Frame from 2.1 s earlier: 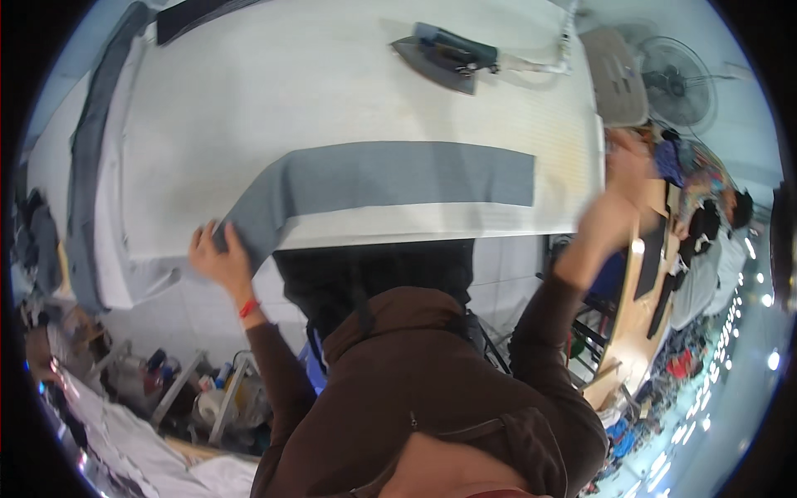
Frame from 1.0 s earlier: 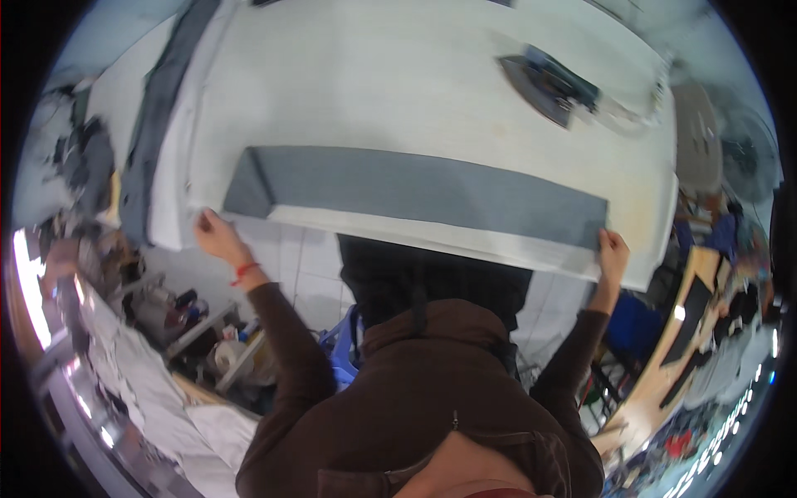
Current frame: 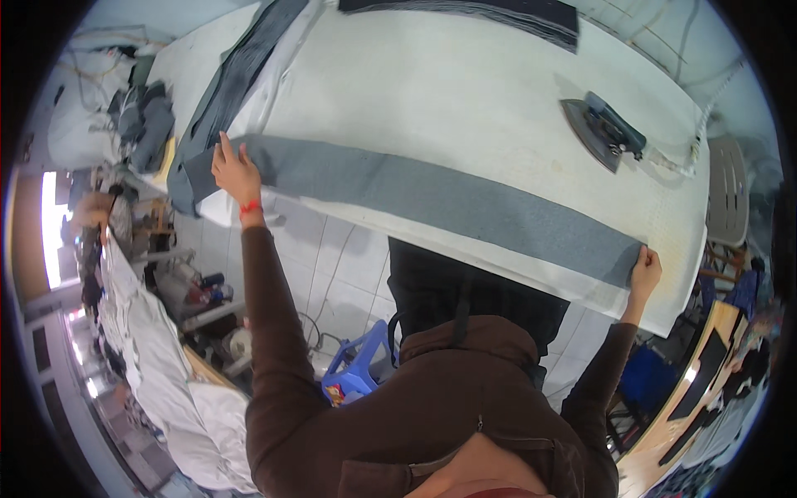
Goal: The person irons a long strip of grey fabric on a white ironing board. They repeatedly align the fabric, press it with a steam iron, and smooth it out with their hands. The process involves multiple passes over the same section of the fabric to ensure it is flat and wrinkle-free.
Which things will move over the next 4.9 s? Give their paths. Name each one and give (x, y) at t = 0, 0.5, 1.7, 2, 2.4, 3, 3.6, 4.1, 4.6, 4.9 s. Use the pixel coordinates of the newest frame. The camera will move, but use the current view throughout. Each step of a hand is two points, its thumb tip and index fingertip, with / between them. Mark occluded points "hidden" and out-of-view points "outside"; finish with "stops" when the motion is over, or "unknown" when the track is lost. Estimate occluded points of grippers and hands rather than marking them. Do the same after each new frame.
long grey fabric strip: (405, 189) (451, 204) (458, 197) (442, 196) stops
left hand: (239, 144)/(222, 133) (341, 156)/(328, 137) (373, 156)/(362, 132) (535, 217)/(547, 201) (552, 228)/(570, 222) (540, 222)/(566, 218) (538, 209)/(568, 199) (537, 203)/(558, 183) (538, 200)/(552, 183) (546, 210)/(556, 194)
right hand: (644, 245)/(643, 250) (660, 276)/(652, 282) (572, 261)/(593, 241) (538, 249)/(545, 240) (578, 306)/(581, 305) (540, 244)/(546, 239) (630, 320)/(636, 319) (581, 245)/(588, 251) (562, 236)/(572, 240) (654, 299)/(654, 305)

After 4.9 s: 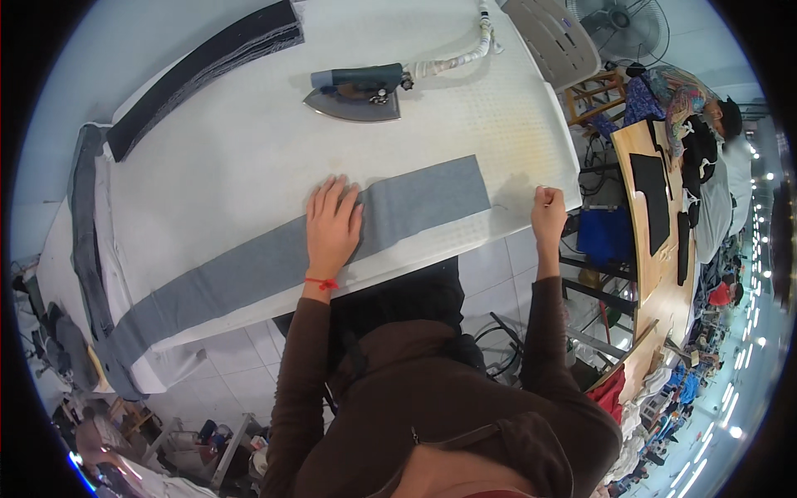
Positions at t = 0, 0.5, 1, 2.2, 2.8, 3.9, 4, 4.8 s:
long grey fabric strip: (264, 263) (271, 260) (285, 253) (292, 254) (297, 251) (291, 253) stops
steam iron: (359, 93) (359, 93) (359, 93) (359, 93) (359, 93) (359, 93) (359, 93) (402, 99)
left hand: (357, 205)/(355, 184) (368, 213)/(354, 193) (391, 194)/(379, 181) (417, 194)/(430, 182) (430, 197)/(444, 179) (467, 204)/(460, 175) stops
right hand: (538, 187)/(543, 190) (478, 177)/(491, 182) (485, 162)/(490, 156) (493, 173)/(484, 166) (489, 178)/(481, 168) (500, 99)/(496, 88) (478, 83)/(475, 72) (383, 78)/(409, 80)

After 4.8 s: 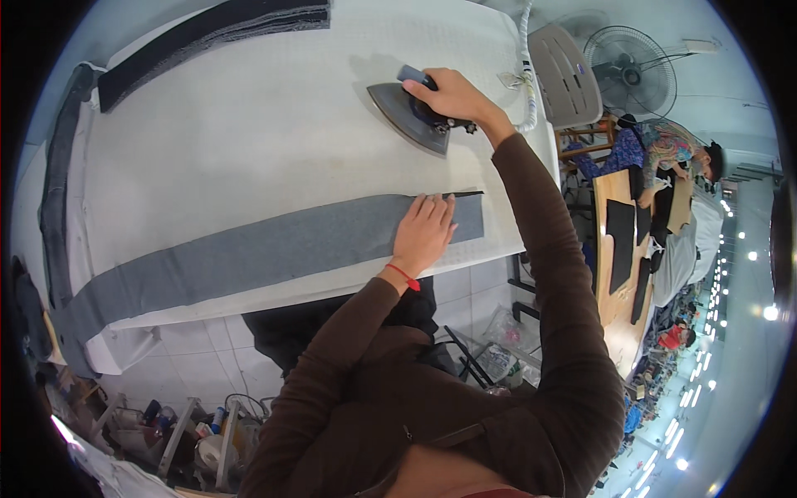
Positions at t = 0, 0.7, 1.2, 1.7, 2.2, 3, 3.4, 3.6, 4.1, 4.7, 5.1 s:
long grey fabric strip: (268, 250) (279, 246) (280, 246) (269, 246) (265, 247) (242, 254) (242, 255) (239, 253) (227, 256) (223, 260) (219, 259)
steam iron: (416, 113) (469, 175) (469, 184) (467, 189) (447, 194) (448, 196) (429, 196) (432, 198) (428, 201) (406, 200) (401, 203)
left hand: (455, 225)/(451, 196) (451, 222)/(450, 200) (418, 215)/(426, 193) (373, 216)/(388, 202) (376, 217)/(385, 207) (339, 225)/(352, 209) (330, 227)/(340, 211) (330, 227)/(340, 211) (312, 227)/(324, 210) (303, 232)/(311, 216) (292, 233)/(299, 219)
right hand: (403, 87)/(424, 94) (463, 158)/(479, 160) (467, 177)/(480, 169) (465, 187)/(479, 177) (444, 196)/(461, 183) (439, 199)/(458, 187) (424, 204)/(443, 191) (423, 207)/(442, 193) (416, 212)/(435, 196) (390, 211)/(412, 194) (385, 214)/(405, 197)

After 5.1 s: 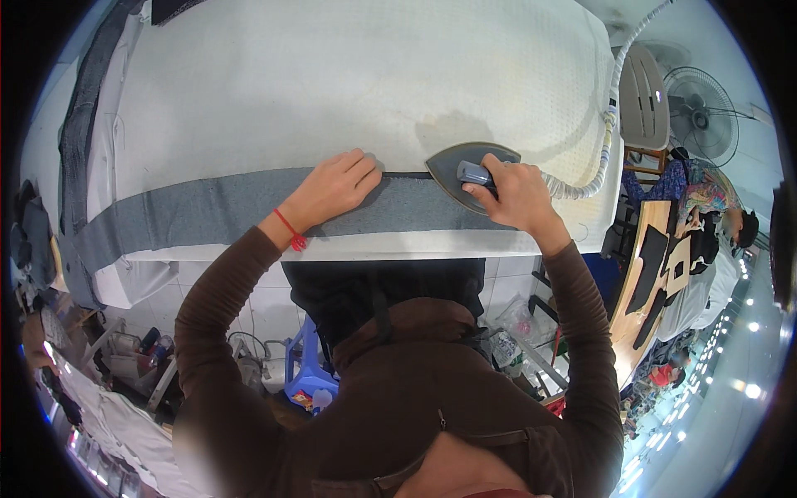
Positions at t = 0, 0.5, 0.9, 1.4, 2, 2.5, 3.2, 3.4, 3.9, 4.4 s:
long grey fabric strip: (271, 199) (259, 202) (258, 203) (251, 202) (235, 203) (234, 202) (308, 203) (300, 204) (318, 205) (340, 201)
steam iron: (473, 176) (462, 174) (444, 168) (431, 168) (430, 171) (415, 166) (559, 138) (555, 105) stops
left hand: (359, 184)/(371, 171) (343, 186)/(353, 174) (339, 191)/(353, 175) (330, 189)/(344, 175) (309, 195)/(323, 180) (314, 194)/(321, 184) (306, 184)/(314, 176) (308, 183)/(310, 175) (329, 183)/(339, 175) (346, 174)/(359, 165)
right hand: (466, 186)/(487, 173) (453, 186)/(477, 172) (436, 183)/(460, 167) (419, 185)/(445, 167) (415, 188)/(441, 170) (398, 186)/(428, 165) (569, 119)/(581, 123) (583, 109)/(595, 111) (543, 181)/(546, 185) (553, 180)/(552, 185)

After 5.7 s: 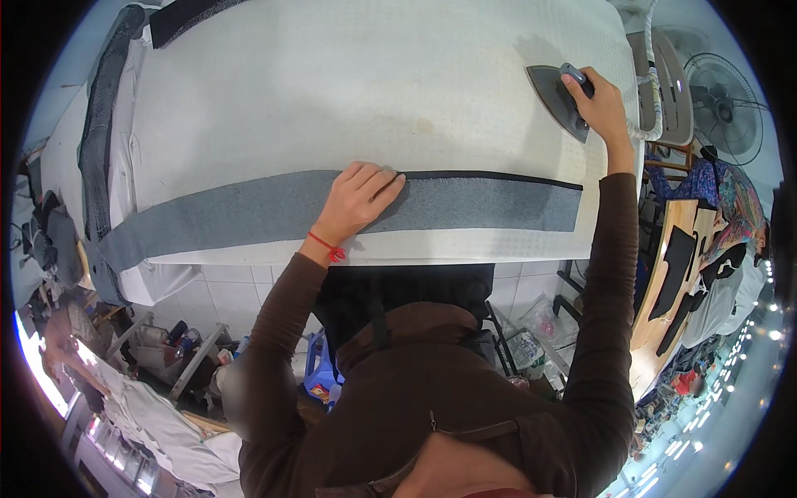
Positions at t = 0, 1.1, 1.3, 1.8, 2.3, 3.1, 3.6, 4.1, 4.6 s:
long grey fabric strip: (321, 203) (319, 202) (311, 200) (302, 198) (300, 203) (298, 204) (302, 206) (293, 209) (291, 218)
steam iron: (562, 100) (465, 167) (461, 169) (453, 172) (452, 175) (437, 174) (428, 175) (411, 175) (402, 178)
left hand: (388, 191)/(401, 178) (388, 188)/(396, 175) (374, 191)/(385, 175) (365, 191)/(377, 175) (340, 194)/(353, 178) (335, 195)/(348, 180) (328, 196)/(338, 181) (312, 199)/(320, 183) (290, 200)/(295, 183)
right hand: (563, 75)/(575, 76) (447, 180)/(474, 166) (449, 185)/(472, 170) (440, 190)/(465, 173) (437, 192)/(462, 174) (423, 193)/(446, 173) (414, 196)/(440, 176) (397, 197)/(422, 174) (383, 200)/(407, 176)

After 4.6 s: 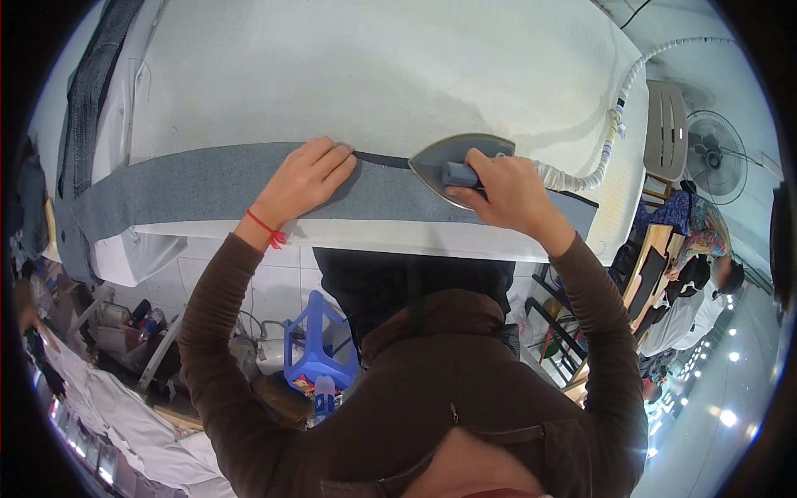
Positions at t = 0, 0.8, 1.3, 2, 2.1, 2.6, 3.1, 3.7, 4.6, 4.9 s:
long grey fabric strip: (336, 193) (348, 181) (385, 190) (412, 186) (427, 181) (455, 188) (433, 187) (446, 191) (443, 182) (439, 185)
steam iron: (462, 171) (562, 80) stops
left hand: (335, 173)/(351, 156) (308, 154)/(320, 137) (309, 149)/(310, 141) (364, 151)/(364, 145) (397, 148)/(401, 142) (443, 179)/(465, 167) (408, 158)/(421, 147) (460, 171)/(468, 165) (490, 170)/(503, 166) (485, 177)/(500, 167)
right hand: (449, 190)/(476, 171) (626, 106)/(632, 109) (579, 194)/(579, 200) (617, 203)/(616, 204) (626, 205)/(627, 206) (525, 200)/(528, 186) (488, 189)/(493, 177) (518, 181)/(522, 173) (525, 175)/(528, 169) (522, 196)/(524, 177)

